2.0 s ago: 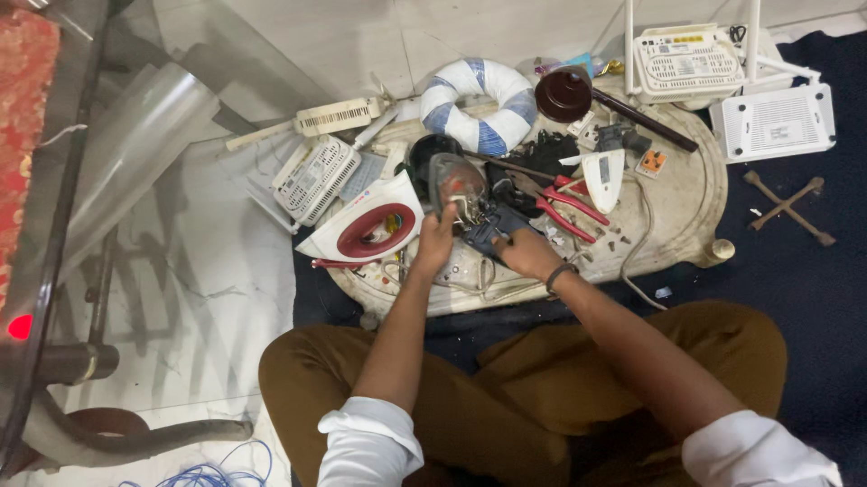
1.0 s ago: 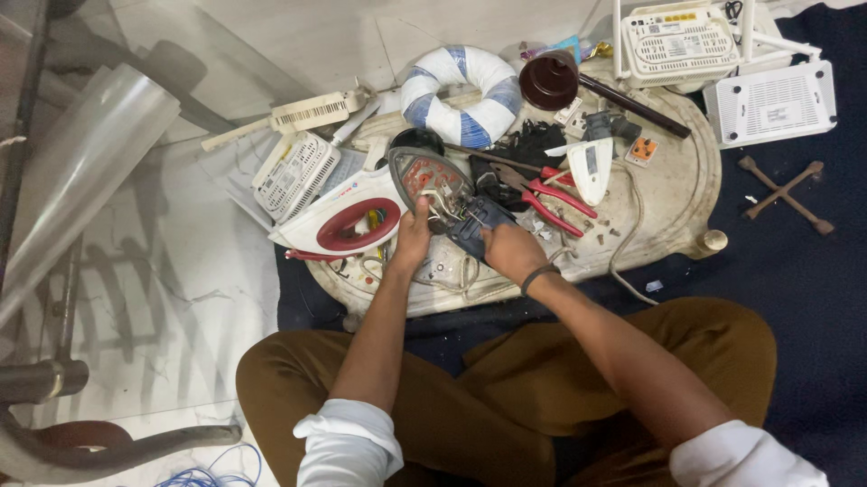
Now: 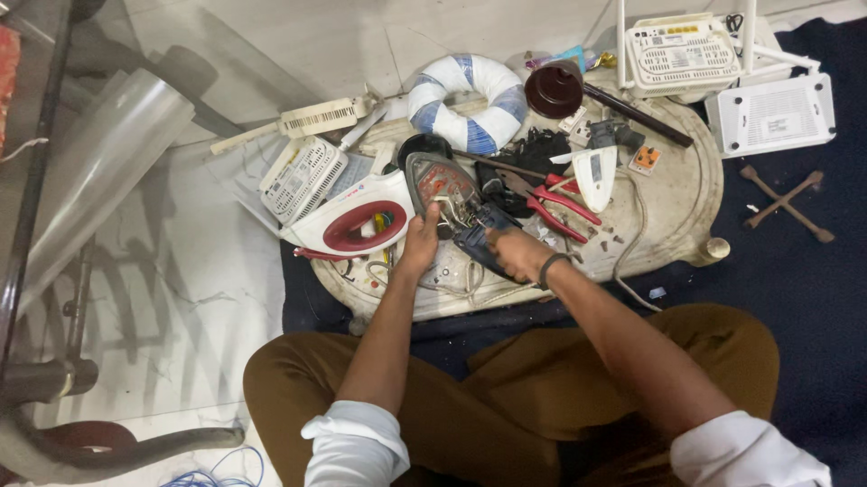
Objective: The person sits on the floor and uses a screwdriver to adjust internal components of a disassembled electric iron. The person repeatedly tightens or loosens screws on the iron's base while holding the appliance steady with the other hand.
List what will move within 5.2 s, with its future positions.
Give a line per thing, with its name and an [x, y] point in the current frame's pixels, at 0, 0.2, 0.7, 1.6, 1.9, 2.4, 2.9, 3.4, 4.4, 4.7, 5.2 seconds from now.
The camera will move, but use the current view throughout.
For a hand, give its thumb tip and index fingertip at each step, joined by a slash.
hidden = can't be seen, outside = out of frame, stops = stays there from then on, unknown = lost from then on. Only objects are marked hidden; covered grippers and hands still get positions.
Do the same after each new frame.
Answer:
metal iron soleplate with wiring: [444, 191] [446, 189] [458, 186] [439, 187] [437, 188] [433, 191] [424, 190] [439, 195] [437, 193] [432, 189] [430, 189]
dark blue plastic iron cover: [485, 235] [484, 234] [489, 235] [496, 241] [489, 239] [485, 234] [488, 234] [497, 246] [490, 251] [493, 265] [491, 270]
green-handled screwdriver: [486, 233] [487, 230] [495, 228] [511, 225] [506, 225] [510, 223] [504, 237] [514, 233] [503, 218] [496, 219] [495, 221]
left hand: [433, 206]/[446, 210] [438, 205]/[448, 209] [453, 203]/[458, 220] [428, 203]/[441, 202] [426, 202]/[441, 206] [424, 204]/[440, 211] [413, 205]/[425, 204] [430, 205]/[448, 204] [429, 219]/[412, 203] [468, 226]/[471, 207] [466, 224]/[468, 215]
right hand: [486, 232]/[494, 253] [487, 237]/[498, 251] [506, 238]/[518, 243] [505, 230]/[515, 232] [501, 238]/[508, 238] [499, 243]/[508, 234] [495, 251]/[510, 223] [516, 246]/[523, 232] [496, 240]/[503, 224] [488, 247]/[496, 232] [483, 239]/[491, 235]

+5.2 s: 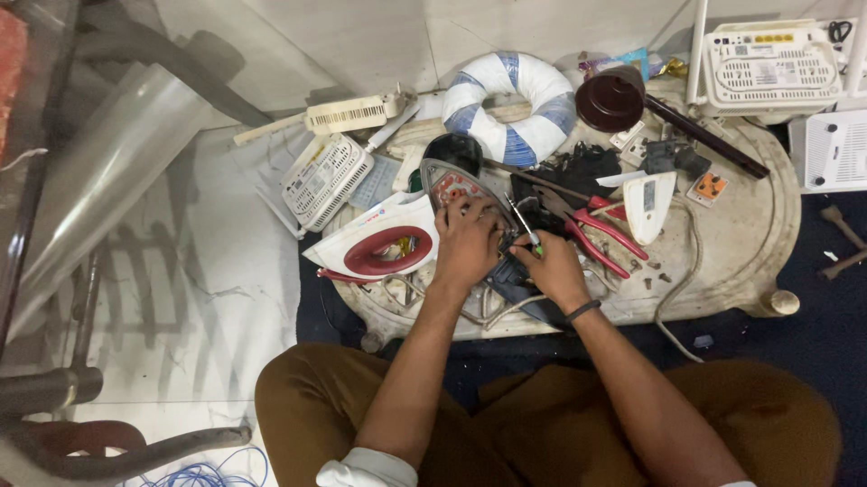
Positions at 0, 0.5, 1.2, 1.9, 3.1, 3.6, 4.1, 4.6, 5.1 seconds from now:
dark blue plastic iron cover: [519, 284] [518, 287] [519, 289] [519, 290] [526, 301] stops
left hand: [496, 235]/[499, 226] [498, 234]/[501, 226] [499, 235]/[503, 227] [499, 235]/[503, 227] [492, 232]/[500, 220] [495, 238]/[499, 226] [491, 242]/[503, 231] [508, 252]/[508, 232] [495, 214]/[494, 199]
right hand: [513, 251]/[522, 247] [511, 252]/[520, 245] [514, 252]/[521, 245] [508, 246]/[517, 237] [517, 251]/[525, 243] [519, 256]/[526, 249] [515, 249]/[526, 243] [520, 245]/[526, 238] [530, 243]/[536, 233]

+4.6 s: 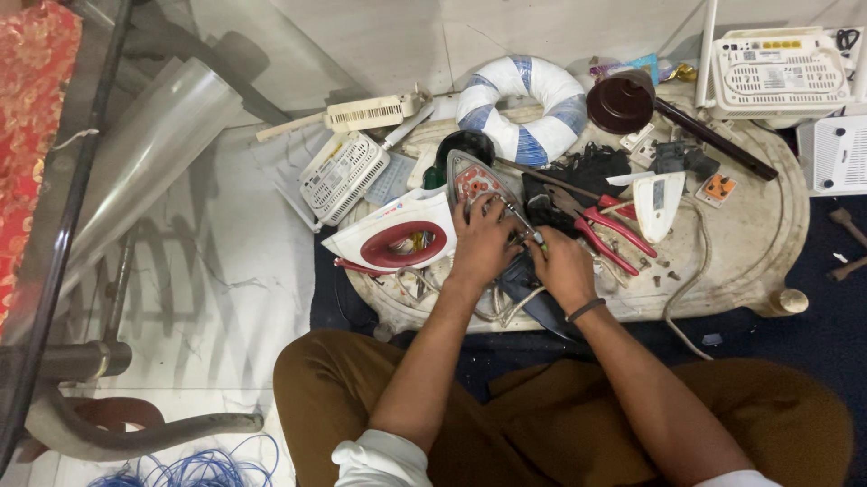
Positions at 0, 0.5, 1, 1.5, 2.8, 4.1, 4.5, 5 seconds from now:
metal iron soleplate with wiring: [478, 187] [479, 186] [488, 195] [493, 197] [502, 208] [487, 204] stops
green-handled screwdriver: [531, 230] [538, 226] [544, 227] [550, 219] [548, 219] [556, 241] stops
left hand: [517, 250]/[518, 230] [506, 212]/[505, 197] [483, 213]/[446, 183] [474, 204]/[458, 182] [481, 211]/[476, 196] [464, 208]/[461, 201] stops
right hand: [529, 243]/[535, 236] [539, 241]/[546, 232] [543, 241]/[549, 233] [539, 237]/[548, 227] [541, 241]/[545, 233] [559, 248]/[562, 243] stops

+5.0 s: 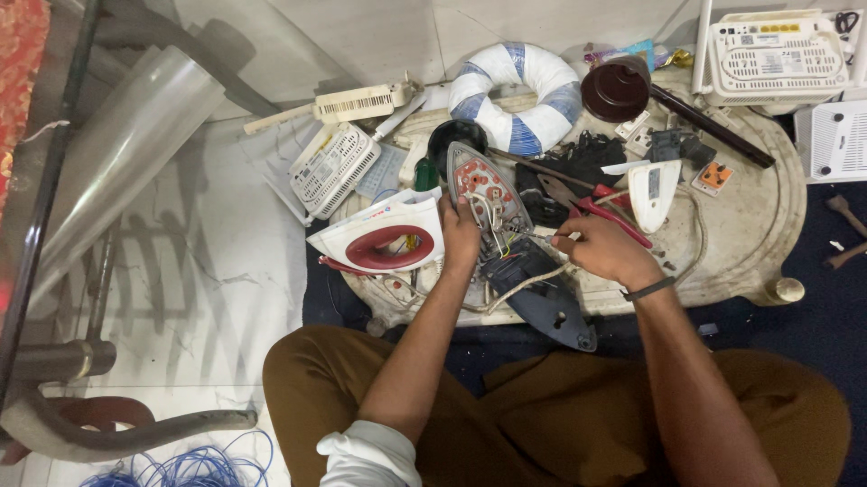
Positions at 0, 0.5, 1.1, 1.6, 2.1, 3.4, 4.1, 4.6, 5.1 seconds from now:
left hand: [461, 198]/[463, 192] [466, 196]/[472, 199] [464, 197]/[469, 193] [468, 195]/[475, 192] [467, 195]/[475, 192] [469, 194]/[471, 184] [469, 193]/[475, 187] [504, 207]/[467, 179] [511, 215]/[457, 187]
right hand: [554, 243]/[559, 240] [548, 241]/[559, 247] [537, 238]/[540, 244] [550, 239]/[557, 255] [547, 244]/[558, 249] [546, 242]/[537, 243] [538, 242]/[545, 245] [547, 258]/[557, 253] [539, 247]/[548, 262]

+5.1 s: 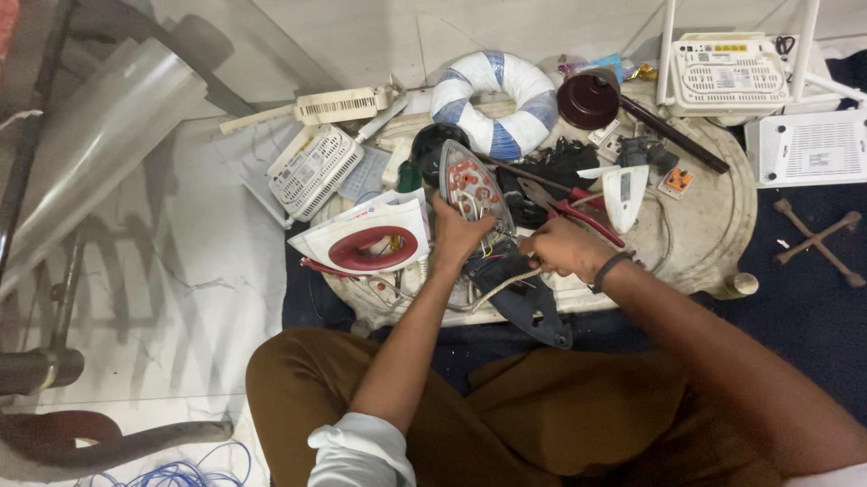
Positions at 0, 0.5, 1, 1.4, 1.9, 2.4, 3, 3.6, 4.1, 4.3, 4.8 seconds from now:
left hand: [492, 217]/[439, 190] [497, 220]/[444, 189] [497, 221]/[451, 193] [499, 223]/[448, 193] [490, 223]/[447, 182] [484, 224]/[462, 192] stops
right hand: [521, 247]/[528, 263] [520, 243]/[533, 259] [525, 256]/[526, 249] [532, 259]/[529, 239] [528, 238]/[529, 237] [530, 241]/[532, 242] [542, 248]/[544, 246] [527, 244]/[535, 260] [539, 256]/[542, 255] [542, 250]/[546, 248] [523, 237]/[522, 244]

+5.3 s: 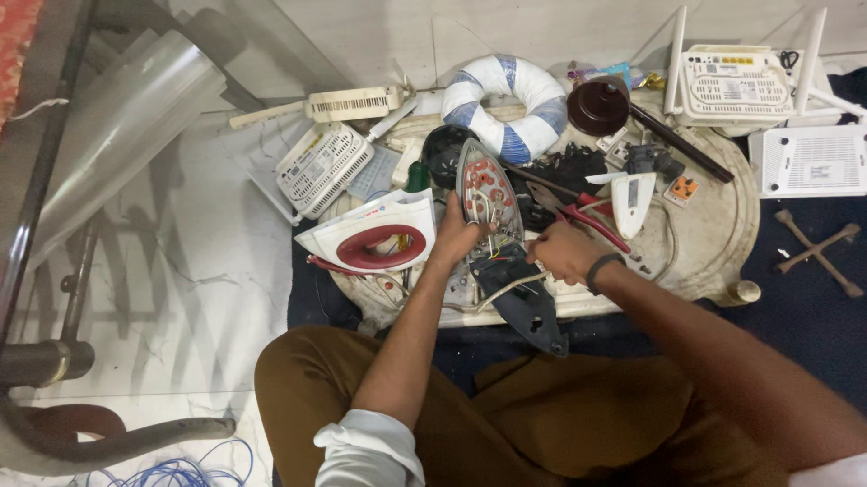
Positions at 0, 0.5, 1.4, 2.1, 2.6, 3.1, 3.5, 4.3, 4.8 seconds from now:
right hand: [533, 252]/[535, 263] [528, 256]/[534, 247] [536, 245]/[524, 251] [535, 254]/[540, 246] [528, 250]/[520, 233] [541, 249]/[540, 249] [536, 249]/[543, 248] [551, 250]/[533, 247] [552, 256]/[542, 236]

